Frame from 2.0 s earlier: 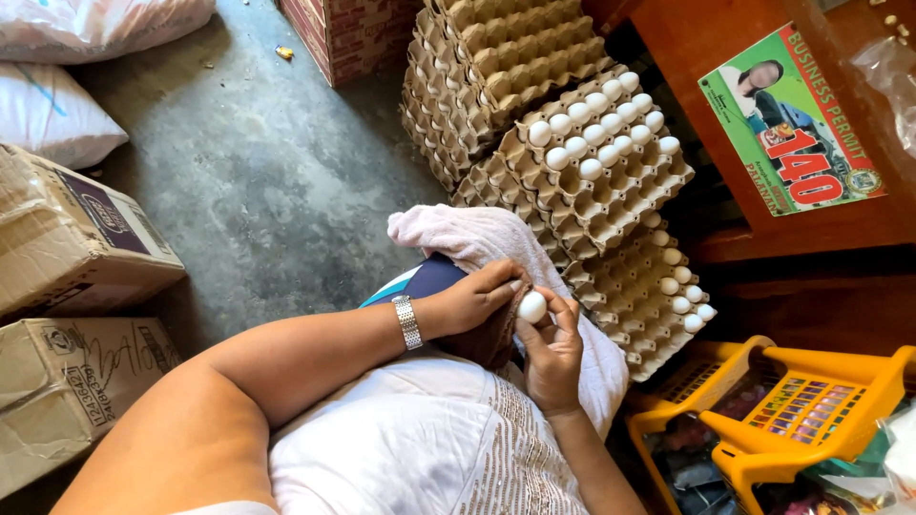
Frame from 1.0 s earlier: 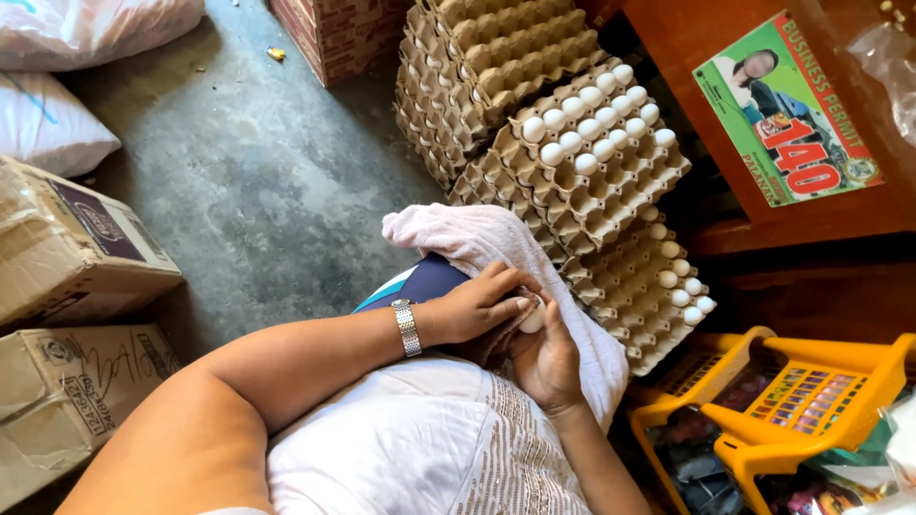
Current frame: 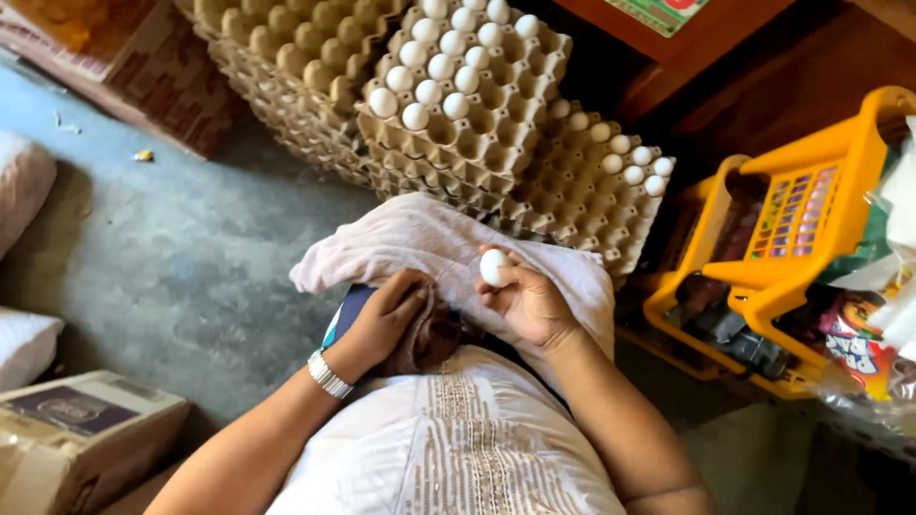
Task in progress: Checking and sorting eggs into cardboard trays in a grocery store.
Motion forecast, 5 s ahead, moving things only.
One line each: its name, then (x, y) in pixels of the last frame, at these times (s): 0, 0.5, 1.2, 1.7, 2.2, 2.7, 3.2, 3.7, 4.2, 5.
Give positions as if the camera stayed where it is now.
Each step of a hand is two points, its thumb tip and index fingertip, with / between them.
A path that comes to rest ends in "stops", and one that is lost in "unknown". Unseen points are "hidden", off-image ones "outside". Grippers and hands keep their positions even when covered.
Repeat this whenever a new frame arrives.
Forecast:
white egg: (495, 267) (635, 238) (571, 135) hidden hidden hidden hidden hidden hidden hidden
white egg: (527, 26) (527, 26) (527, 26) (527, 26) (527, 26) (531, 35) (525, 33) (531, 25) (556, 131) (482, 282)
brown cloth: (425, 336) (416, 338) (407, 329) (410, 321) (411, 319) (414, 319) (414, 317) (414, 319) (411, 333) (416, 354)
left hand: (428, 297)/(437, 285) (423, 293)/(432, 286) (415, 278)/(424, 275) (416, 274)/(424, 269) (417, 273)/(425, 269) (419, 275)/(427, 270) (421, 273)/(428, 268) (420, 276)/(427, 270) (417, 287)/(425, 283) (432, 312)/(430, 295)
right hand: (496, 271)/(485, 248) (639, 227)/(643, 231) (564, 143)/(576, 125) (552, 137)/(556, 116) (568, 143)/(564, 126) (536, 54)/(552, 20) (532, 57)/(535, 28) (539, 43)/(545, 21) (573, 149)/(564, 131) (509, 280)/(497, 254)

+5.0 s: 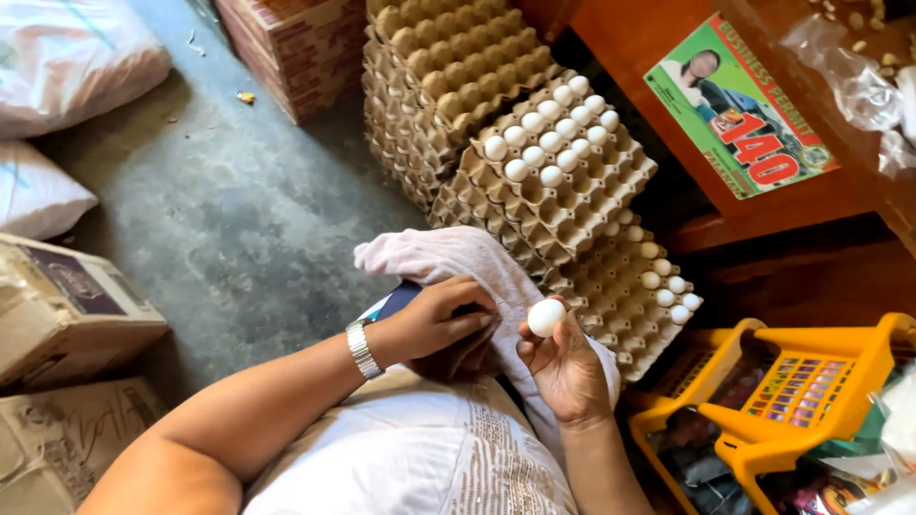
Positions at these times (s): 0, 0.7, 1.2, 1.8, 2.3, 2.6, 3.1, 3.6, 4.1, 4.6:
white egg: (545, 316) (484, 333) (463, 343) (474, 336) (475, 347) (495, 336) (475, 338) (467, 340) stops
brown cloth: (461, 353) (441, 368) (438, 372) (430, 369) stops
left hand: (491, 323)/(495, 308) (474, 314)/(485, 313) (470, 312)/(479, 314) (467, 319)/(473, 305) (468, 325)/(482, 304) (467, 325)/(477, 306) (472, 345)/(484, 319) (467, 344)/(480, 322) stops
right hand: (559, 326)/(555, 300) (489, 344)/(506, 313) (474, 352)/(493, 318) (504, 336)/(490, 313) (508, 345)/(496, 318) (529, 332)/(507, 308) (502, 339)/(507, 310) (500, 340)/(499, 310) stops

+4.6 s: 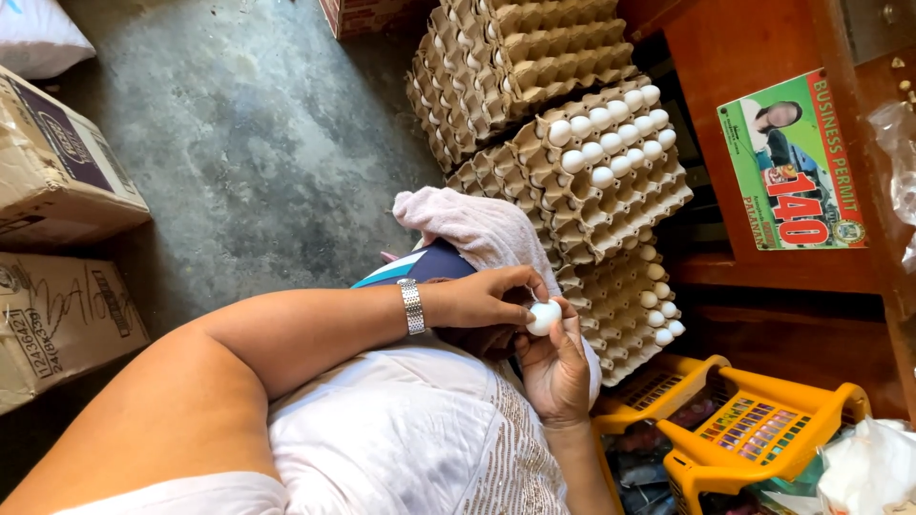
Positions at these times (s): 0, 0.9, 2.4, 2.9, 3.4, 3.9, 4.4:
white egg: (542, 316) (536, 323) (533, 327) (534, 327) (545, 325) (555, 322) (563, 320)
left hand: (524, 319)/(542, 303) (525, 344)/(552, 319) (519, 356)/(546, 323) (524, 357)/(549, 322) (530, 341)/(554, 308) (556, 337)/(565, 328) (524, 305)/(527, 296)

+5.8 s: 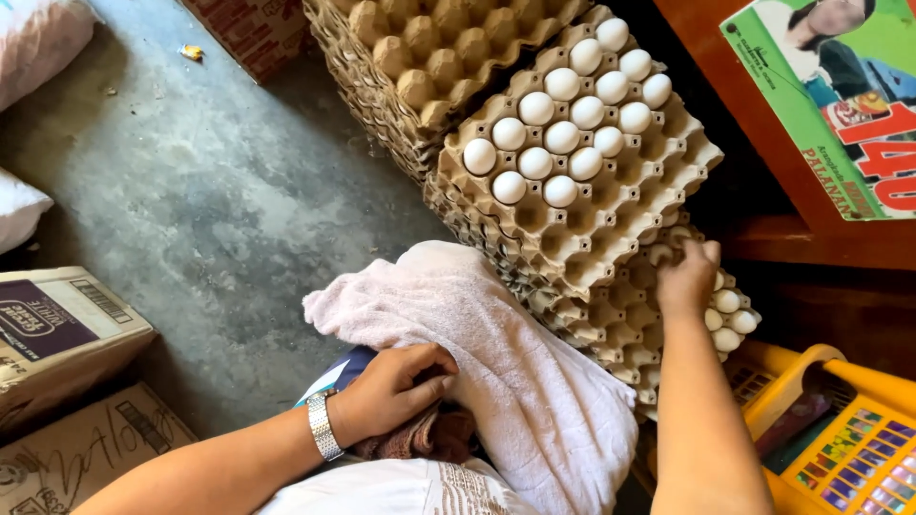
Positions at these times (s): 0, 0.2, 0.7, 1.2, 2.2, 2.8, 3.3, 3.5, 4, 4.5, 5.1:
white egg: (560, 190) (560, 190) (556, 196) (592, 319) outside outside (456, 513) (462, 497) (465, 485) (462, 487) (457, 494)
brown cloth: (425, 431) (424, 438) (411, 454) (416, 467) (413, 485) outside (420, 511) (425, 484) (426, 506) (421, 508) (414, 502)
left hand: (439, 388)/(450, 376) (439, 391)/(448, 378) (433, 403)/(442, 391) (437, 411)/(446, 396) (419, 436)/(436, 397) (463, 476)/(478, 460) (462, 454)/(480, 436) (458, 424)/(472, 415) (460, 447)/(471, 426) (456, 452)/(470, 427) (455, 443)/(476, 426)
right hand: (681, 269)/(678, 246) (639, 221)/(640, 204) (553, 206)/(574, 184) (605, 321)/(612, 289) (523, 505)/(506, 437) (470, 462)/(463, 445) (476, 475)/(475, 456) (487, 473)/(485, 434) (494, 442)/(476, 425) (491, 452)/(476, 434) (489, 452)/(478, 443)

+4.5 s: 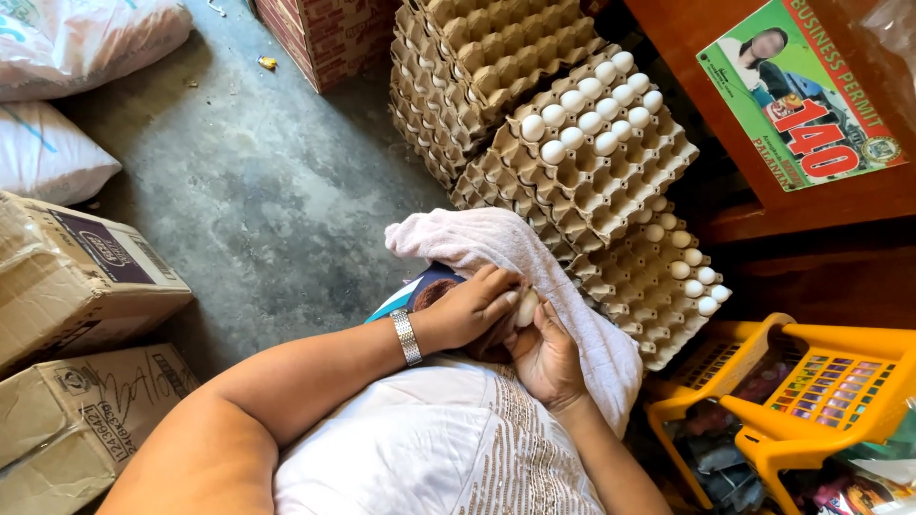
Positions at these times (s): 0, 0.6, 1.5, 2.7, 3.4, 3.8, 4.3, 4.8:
white egg: (525, 308) (521, 314) (523, 318) (654, 266) (647, 262) (649, 264) (654, 264) (660, 264)
brown cloth: (487, 338) (481, 335) (490, 334) (497, 302) (494, 302) stops
right hand: (538, 306)/(527, 292) (536, 307)/(529, 298) (534, 305)/(521, 299) (655, 271)/(663, 255) (652, 270)/(657, 252) (655, 267)/(654, 253) (612, 167)/(622, 144) (593, 165)/(609, 147)

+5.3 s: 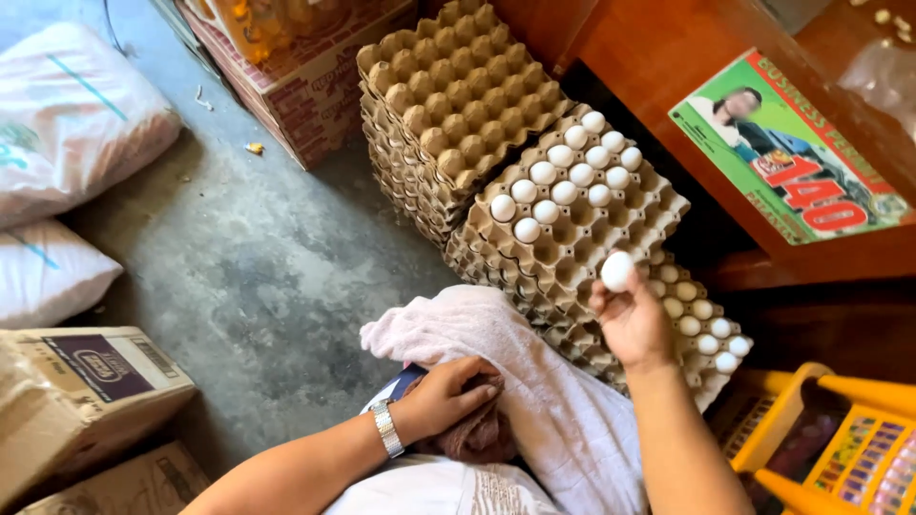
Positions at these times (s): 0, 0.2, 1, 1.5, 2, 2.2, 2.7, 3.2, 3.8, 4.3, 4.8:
white egg: (618, 270) (556, 353) (515, 441) (522, 461) (533, 442) (526, 439) (536, 440) (574, 422) (721, 401) (719, 394) (713, 392)
brown cloth: (472, 428) (476, 431) (481, 453) (479, 470) (492, 475) (492, 475) (493, 468) (493, 472) (476, 440) (476, 435) (481, 435)
left hand: (488, 393)/(495, 380) (491, 394)/(499, 379) (498, 389)/(518, 384) (519, 418)/(536, 409) (520, 426)/(541, 401) (517, 422)/(537, 403) (511, 413)/(526, 402) (508, 440)/(528, 404) (486, 403)/(501, 382) stops
right hand: (625, 275)/(612, 255) (569, 352)/(561, 337) (493, 442)/(508, 410) (495, 458)/(510, 444) (525, 436)/(519, 406) (525, 427)/(511, 409) (521, 434)/(521, 402) (575, 410)/(572, 390) (702, 401)/(721, 391) (705, 400)/(717, 385) (701, 398)/(711, 384)

